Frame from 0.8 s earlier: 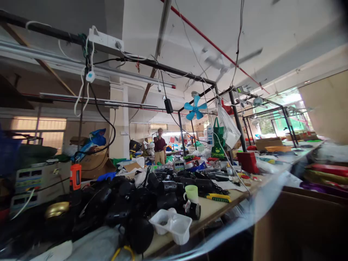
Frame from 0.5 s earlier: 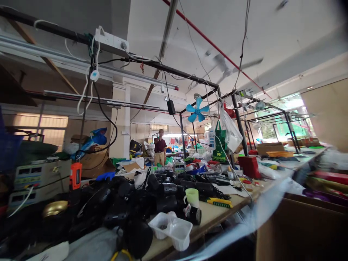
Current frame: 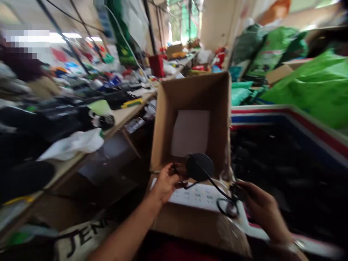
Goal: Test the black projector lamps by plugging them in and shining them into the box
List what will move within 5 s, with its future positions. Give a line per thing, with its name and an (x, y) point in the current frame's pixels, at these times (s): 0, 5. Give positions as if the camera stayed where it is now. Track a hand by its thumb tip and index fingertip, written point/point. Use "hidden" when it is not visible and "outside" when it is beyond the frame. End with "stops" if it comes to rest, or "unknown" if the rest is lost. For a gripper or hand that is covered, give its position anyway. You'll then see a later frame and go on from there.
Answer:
black projector lamp with cord: (199, 167) outside
right hand: (232, 185)/(231, 182) outside

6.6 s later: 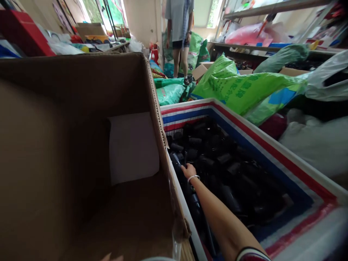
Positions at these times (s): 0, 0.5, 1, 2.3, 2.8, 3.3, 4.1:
black projector lamp with cord: (176, 164) (268, 237) hidden hidden hidden hidden outside
right hand: (183, 161)/(184, 163) (314, 191)/(303, 171) unknown

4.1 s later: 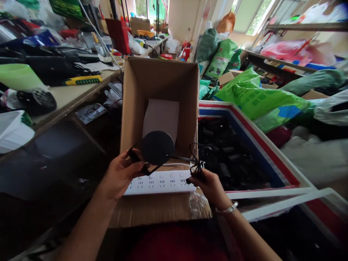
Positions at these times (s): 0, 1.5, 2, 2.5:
black projector lamp with cord: (158, 148) (159, 157) (167, 152) (195, 166)
right hand: (190, 178)/(192, 180) (176, 185)/(175, 185) (184, 161)/(176, 163) (214, 199)/(212, 167)

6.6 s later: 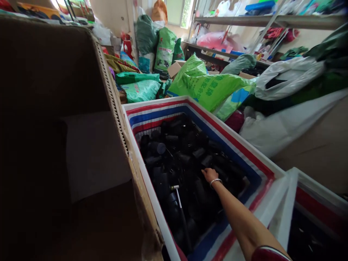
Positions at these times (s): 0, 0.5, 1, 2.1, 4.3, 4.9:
black projector lamp with cord: (203, 183) (242, 197) hidden hidden hidden hidden
right hand: (202, 170)/(203, 170) (243, 169)/(246, 176) unknown

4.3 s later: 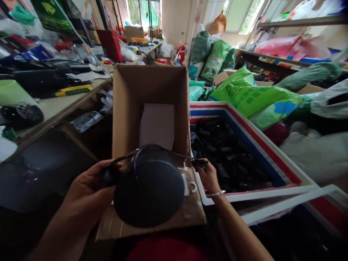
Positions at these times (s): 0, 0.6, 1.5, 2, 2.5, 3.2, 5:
black projector lamp with cord: (149, 187) (139, 164) (146, 160) (149, 163) (155, 166) (164, 179) (193, 187)
right hand: (196, 163)/(195, 163) (177, 180)/(176, 181) (174, 186)/(172, 189) unknown

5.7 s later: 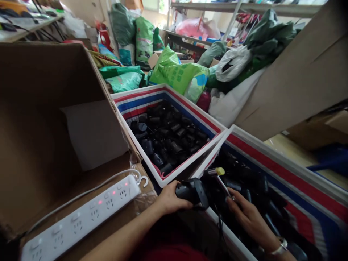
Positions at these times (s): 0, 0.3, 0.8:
right hand: (226, 199)/(222, 188) (229, 207)/(224, 189) (237, 206)/(234, 190)

